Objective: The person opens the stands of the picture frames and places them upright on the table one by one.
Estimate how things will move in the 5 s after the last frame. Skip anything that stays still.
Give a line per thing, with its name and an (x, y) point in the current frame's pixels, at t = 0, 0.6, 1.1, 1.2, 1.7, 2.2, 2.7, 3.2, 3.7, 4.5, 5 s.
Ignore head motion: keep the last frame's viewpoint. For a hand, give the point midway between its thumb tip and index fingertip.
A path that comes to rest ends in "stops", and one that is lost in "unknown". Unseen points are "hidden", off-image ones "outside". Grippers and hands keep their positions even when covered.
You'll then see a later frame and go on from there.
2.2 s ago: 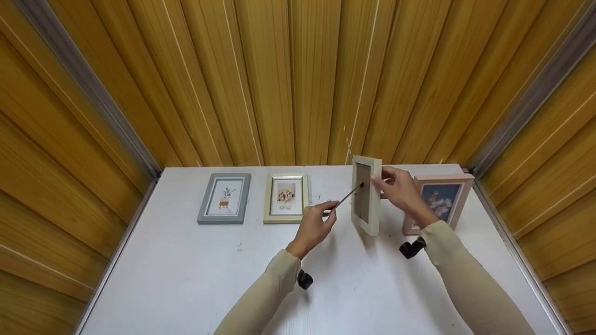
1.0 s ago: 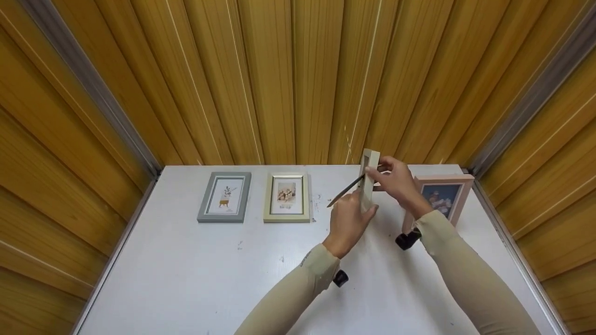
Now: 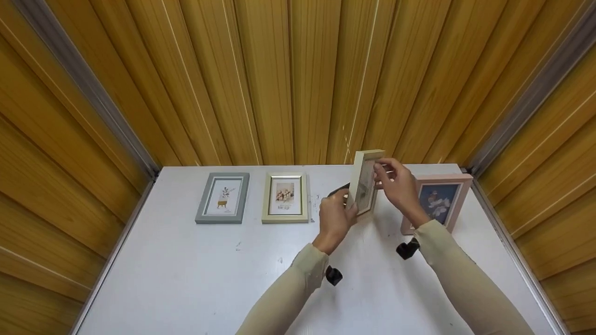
cream picture frame with potted plant print: (366, 185) (358, 193) (358, 197) (358, 199) (361, 200) stops
left hand: (359, 200) (342, 206) (341, 210) (341, 210) (342, 211) (342, 212) (342, 212) (342, 213) (342, 214) (343, 214) (337, 210)
right hand: (379, 167) (382, 192) (383, 199) (383, 200) (385, 201) (386, 203) (387, 203) (387, 204) (388, 205) (388, 205) (395, 201)

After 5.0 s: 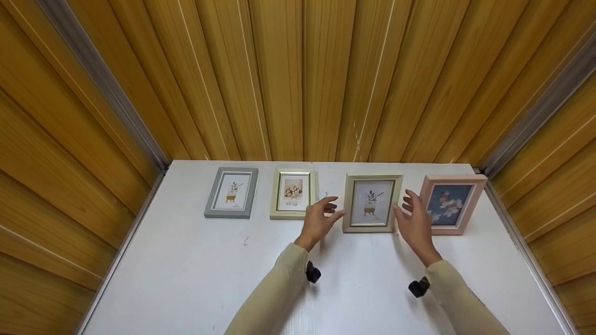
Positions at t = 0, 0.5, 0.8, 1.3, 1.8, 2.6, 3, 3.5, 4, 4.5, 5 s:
cream picture frame with bouquet print: (293, 194) (293, 194) (293, 194) (293, 194) (293, 194) (294, 193) (294, 194) (294, 194) (293, 196) (292, 203) (292, 210)
left hand: (346, 208) (304, 195) (284, 190) (279, 188) (279, 190) (281, 196) (279, 199) (279, 198) (279, 201) (278, 211) (278, 217)
right hand: (405, 201) (400, 181) (367, 164) (315, 167) (315, 178) (316, 197) (317, 200) (317, 200) (317, 203) (316, 210) (316, 217)

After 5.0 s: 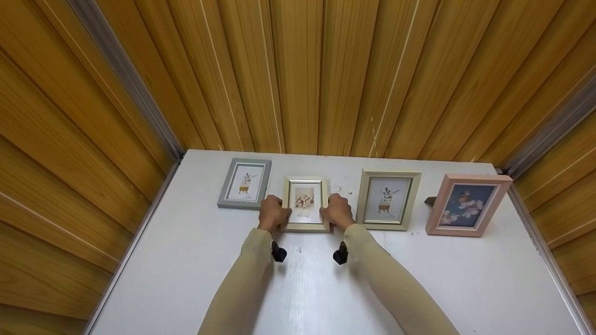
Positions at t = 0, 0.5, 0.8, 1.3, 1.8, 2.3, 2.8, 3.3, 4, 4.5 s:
cream picture frame with bouquet print: (304, 204) (304, 203) (303, 195) (307, 188) (306, 187) (307, 187) (307, 188) (309, 187) (313, 183) (314, 182)
left hand: (290, 210) (291, 210) (289, 200) (291, 194) (291, 193) (292, 194) (294, 197) (301, 205) (307, 199) (315, 199)
right hand: (328, 212) (328, 211) (326, 199) (332, 191) (332, 191) (330, 192) (327, 193) (328, 194) (319, 160) (314, 159)

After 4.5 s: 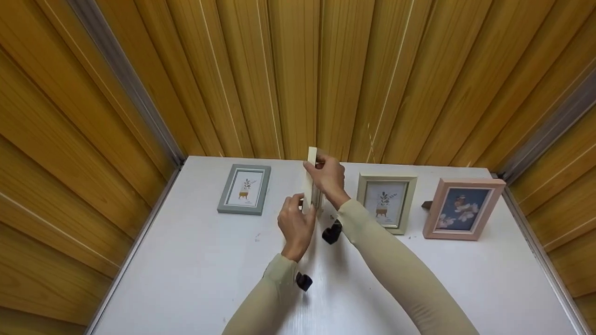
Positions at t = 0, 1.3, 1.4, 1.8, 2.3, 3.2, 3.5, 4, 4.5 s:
cream picture frame with bouquet print: (312, 186) (319, 191) (320, 191) (322, 192) (324, 193) (322, 192) (322, 190) (319, 187) (316, 185)
left hand: (313, 203) (321, 216) (323, 217) (323, 218) (307, 213) (307, 202) (321, 199) (324, 206) (319, 207)
right hand: (312, 164) (323, 169) (324, 170) (325, 171) (327, 172) (325, 171) (325, 169) (322, 169) (319, 168)

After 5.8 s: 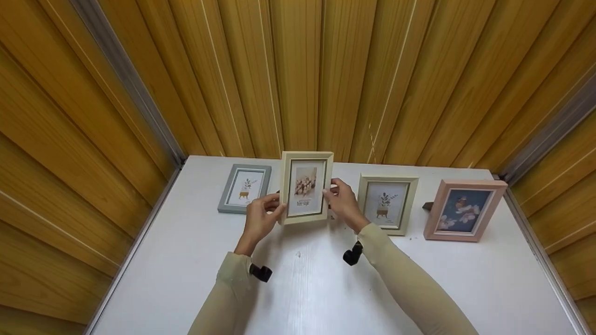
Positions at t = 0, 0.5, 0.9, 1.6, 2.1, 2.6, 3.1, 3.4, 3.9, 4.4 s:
cream picture frame with bouquet print: (305, 188) (309, 190) (311, 192) (312, 195) stops
left hand: (290, 203) (289, 201) (294, 202) (295, 205) (295, 208) (295, 210) (296, 210) (296, 210) (276, 200) (250, 195)
right hand: (329, 189) (334, 195) (337, 198) (338, 200) (337, 202) (338, 204) (339, 203) (339, 202) (343, 202) (326, 198)

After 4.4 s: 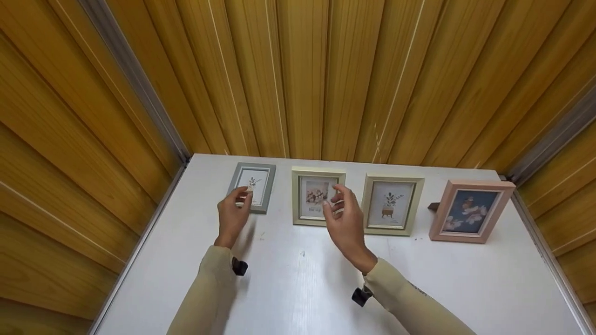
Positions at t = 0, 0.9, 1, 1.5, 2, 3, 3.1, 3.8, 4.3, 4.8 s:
gray-blue picture frame: (250, 187) (250, 187) (250, 187) (250, 187) (251, 187) (249, 202) (249, 205) (248, 209) (248, 209) (242, 195)
left hand: (255, 194) (232, 189) (232, 190) (232, 191) (234, 196) (231, 215) (231, 218) (231, 220) (231, 218) (226, 209)
right hand: (332, 198) (267, 194) (267, 194) (264, 200) (267, 208) (266, 217) (268, 214) (269, 220) (269, 221) (267, 205)

